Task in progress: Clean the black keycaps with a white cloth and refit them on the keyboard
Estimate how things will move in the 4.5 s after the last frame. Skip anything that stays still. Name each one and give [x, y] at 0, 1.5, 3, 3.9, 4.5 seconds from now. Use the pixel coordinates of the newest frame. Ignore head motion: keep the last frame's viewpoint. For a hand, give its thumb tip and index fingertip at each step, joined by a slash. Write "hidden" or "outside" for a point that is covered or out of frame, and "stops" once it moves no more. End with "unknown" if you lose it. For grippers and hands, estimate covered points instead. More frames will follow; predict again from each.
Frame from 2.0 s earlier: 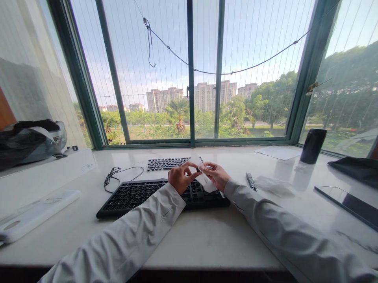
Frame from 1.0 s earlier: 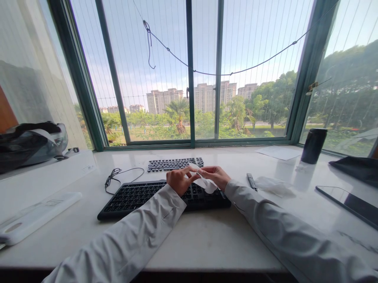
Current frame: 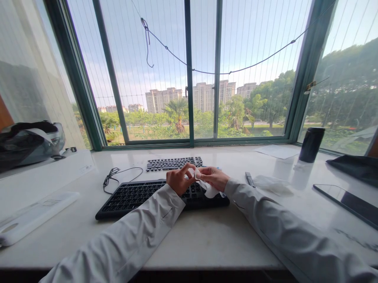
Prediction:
white cloth: [208, 187] [205, 180] [227, 182] hidden hidden
black keycap: [196, 178] [200, 171] [196, 170] [199, 170] [201, 180]
right hand: [197, 175]/[193, 177] [200, 167]/[198, 177] [220, 157]/[224, 153] [201, 172]/[198, 169] [203, 182]/[201, 178]

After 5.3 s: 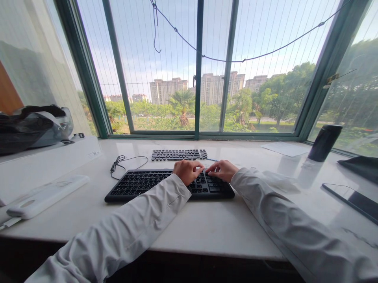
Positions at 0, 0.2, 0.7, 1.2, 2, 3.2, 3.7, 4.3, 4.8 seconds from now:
left hand: [204, 168]/[203, 167] [207, 172]/[206, 170] [208, 175]/[206, 175] [209, 175]/[205, 176] [205, 171]/[201, 172] [202, 170]/[196, 171] [201, 169]/[196, 171] [204, 171]/[202, 162] [208, 170]/[205, 165]
right hand: [209, 174]/[206, 172] [209, 175]/[207, 172] [208, 175]/[207, 172] [207, 172]/[208, 172] [212, 169]/[212, 169] [211, 159]/[213, 159] [207, 158]/[209, 156] [209, 168]/[211, 164] [204, 169]/[207, 167]

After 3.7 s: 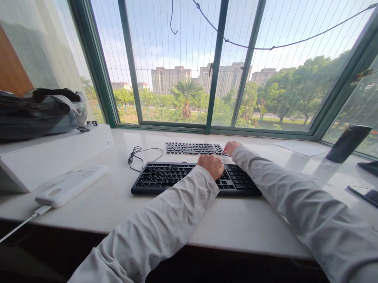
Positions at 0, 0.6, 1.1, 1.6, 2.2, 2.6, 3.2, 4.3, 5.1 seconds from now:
white cloth: hidden hidden hidden [250, 172] [234, 170] [234, 163] [238, 166] [239, 169] [234, 170]
left hand: [225, 165]/[217, 166] [228, 167]/[226, 158] [235, 167]/[230, 162] [228, 165]/[227, 160] [231, 164]/[229, 161] [231, 161]/[230, 159] [237, 159]/[233, 154] [235, 160]/[233, 154] [232, 161]/[227, 156]
right hand: [223, 153]/[225, 152] [232, 164]/[232, 160] [230, 165]/[229, 163] [246, 166]/[249, 166] [229, 164]/[229, 160] [233, 159]/[226, 163] [236, 157]/[225, 158] [234, 159]/[226, 157] [233, 159]/[228, 161]

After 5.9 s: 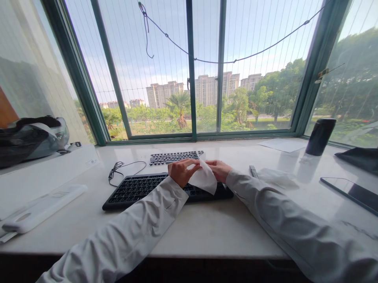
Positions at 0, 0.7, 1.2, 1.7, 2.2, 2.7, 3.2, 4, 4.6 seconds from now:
right hand: [202, 166]/[197, 166] [201, 168]/[198, 169] [202, 164]/[199, 166] [204, 160]/[199, 163] [203, 161]/[200, 161] [201, 165]/[200, 169] [200, 169]/[201, 172] [202, 162]/[201, 165] [215, 155]/[219, 153]

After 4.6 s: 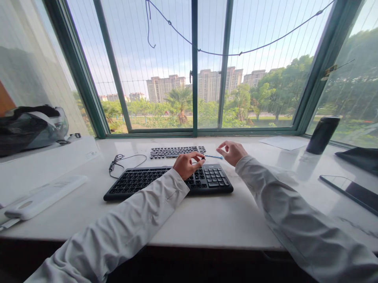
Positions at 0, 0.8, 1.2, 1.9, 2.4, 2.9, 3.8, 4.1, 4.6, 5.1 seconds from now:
black keycap: [203, 159] [205, 166] [204, 184] [203, 186] [204, 187] [205, 187] hidden hidden hidden hidden
left hand: [205, 161]/[205, 159] [204, 166]/[205, 165] [205, 185]/[206, 182] [198, 185]/[204, 187] [201, 185]/[198, 186] [202, 183]/[198, 185] [187, 161]/[183, 162] [187, 160]/[184, 162] [188, 159]/[186, 160] [196, 162]/[196, 156]
right hand: [216, 150]/[220, 149] [206, 167]/[204, 167] [207, 185]/[206, 183] [207, 188]/[206, 184] [206, 186]/[205, 184] [207, 184]/[205, 183] [208, 157]/[211, 155] [203, 155]/[203, 153] [204, 153]/[205, 155] [197, 159]/[198, 160]

